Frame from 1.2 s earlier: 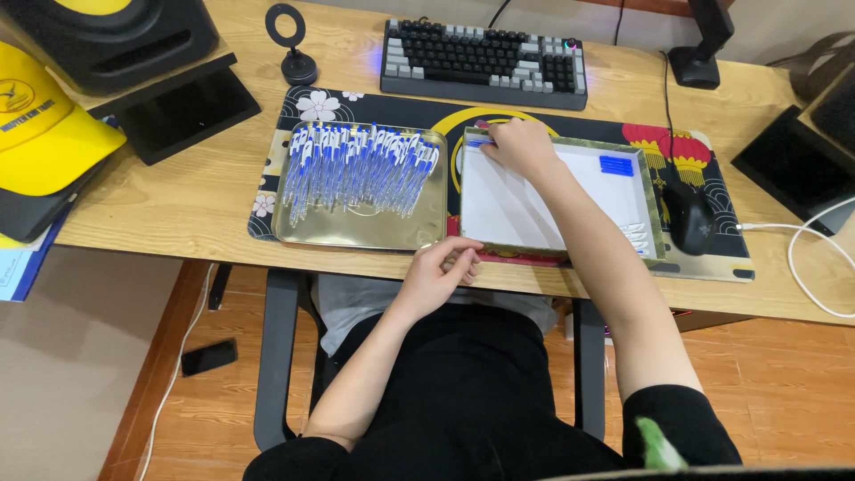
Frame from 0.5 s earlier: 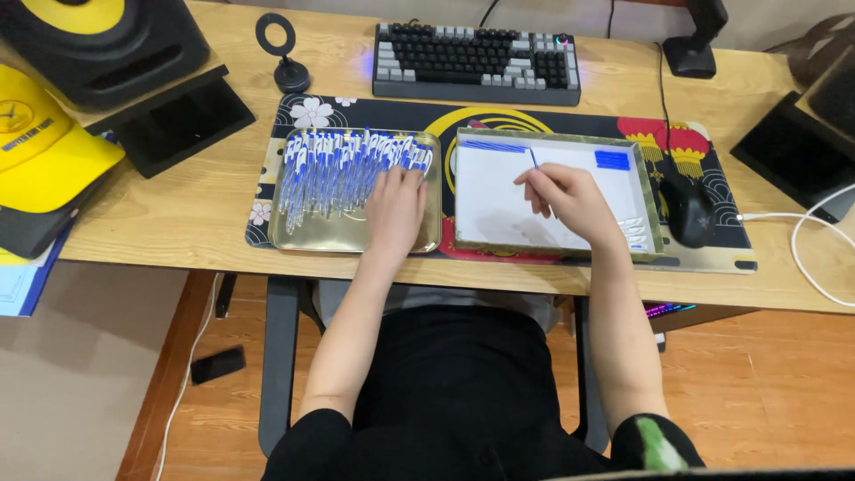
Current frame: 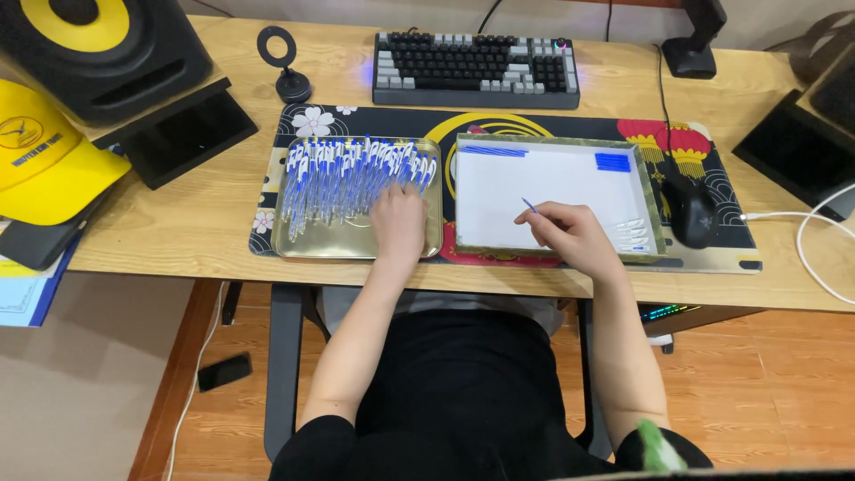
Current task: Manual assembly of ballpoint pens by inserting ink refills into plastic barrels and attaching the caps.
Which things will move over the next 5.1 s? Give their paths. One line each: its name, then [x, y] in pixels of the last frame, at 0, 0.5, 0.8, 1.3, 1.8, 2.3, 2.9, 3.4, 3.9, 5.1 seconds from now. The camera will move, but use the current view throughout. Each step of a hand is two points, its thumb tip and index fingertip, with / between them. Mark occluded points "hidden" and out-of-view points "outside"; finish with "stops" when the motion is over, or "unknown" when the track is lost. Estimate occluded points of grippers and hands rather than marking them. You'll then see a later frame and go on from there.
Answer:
thin blue ink refill: [537, 212] [526, 231] [543, 235] [545, 263] [535, 254] [529, 254] [506, 266] [530, 259] [538, 250] [584, 231]
clear pen barrel with white clip: hidden [436, 190] [506, 259] [488, 272] [478, 269] [475, 262] [474, 240] [483, 247] [479, 265] [485, 265]
blue pen plunger cap: hidden [457, 157] [537, 233] [502, 258] [482, 235] [448, 228] [444, 210] [474, 236] [476, 234] [533, 230]
left hand: [420, 207]/[410, 202] [426, 213]/[423, 211] [490, 282]/[492, 269] [496, 280]/[494, 264] [475, 263]/[495, 255] [473, 254]/[469, 235] [468, 231]/[463, 216] [487, 254]/[480, 236] [486, 260]/[476, 242] [499, 270]/[495, 255]
right hand: [530, 217]/[519, 225] [515, 232]/[505, 239] [521, 239]/[514, 231] [539, 248]/[514, 244] [535, 244]/[508, 244] [514, 250]/[502, 240] [488, 253]/[478, 239] [504, 255]/[493, 248] [546, 239]/[513, 248] [548, 224]/[545, 217]

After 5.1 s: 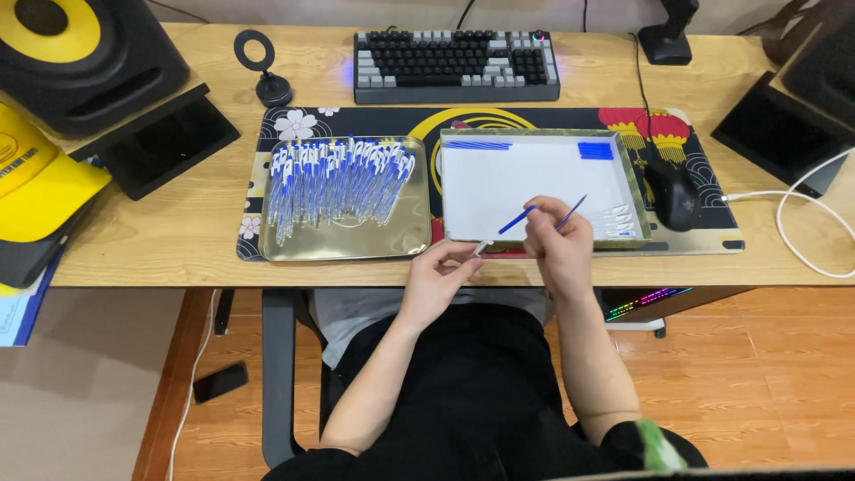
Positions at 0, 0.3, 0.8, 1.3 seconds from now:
thin blue ink refill: [565, 218] [575, 127] [591, 133] [591, 137]
clear pen barrel with white clip: [470, 258] [450, 263] stops
left hand: [484, 262]/[479, 247] [458, 247]/[462, 242] stops
right hand: [530, 213]/[526, 207] [566, 132]/[565, 120] [593, 142]/[594, 137] [588, 150]/[591, 145]

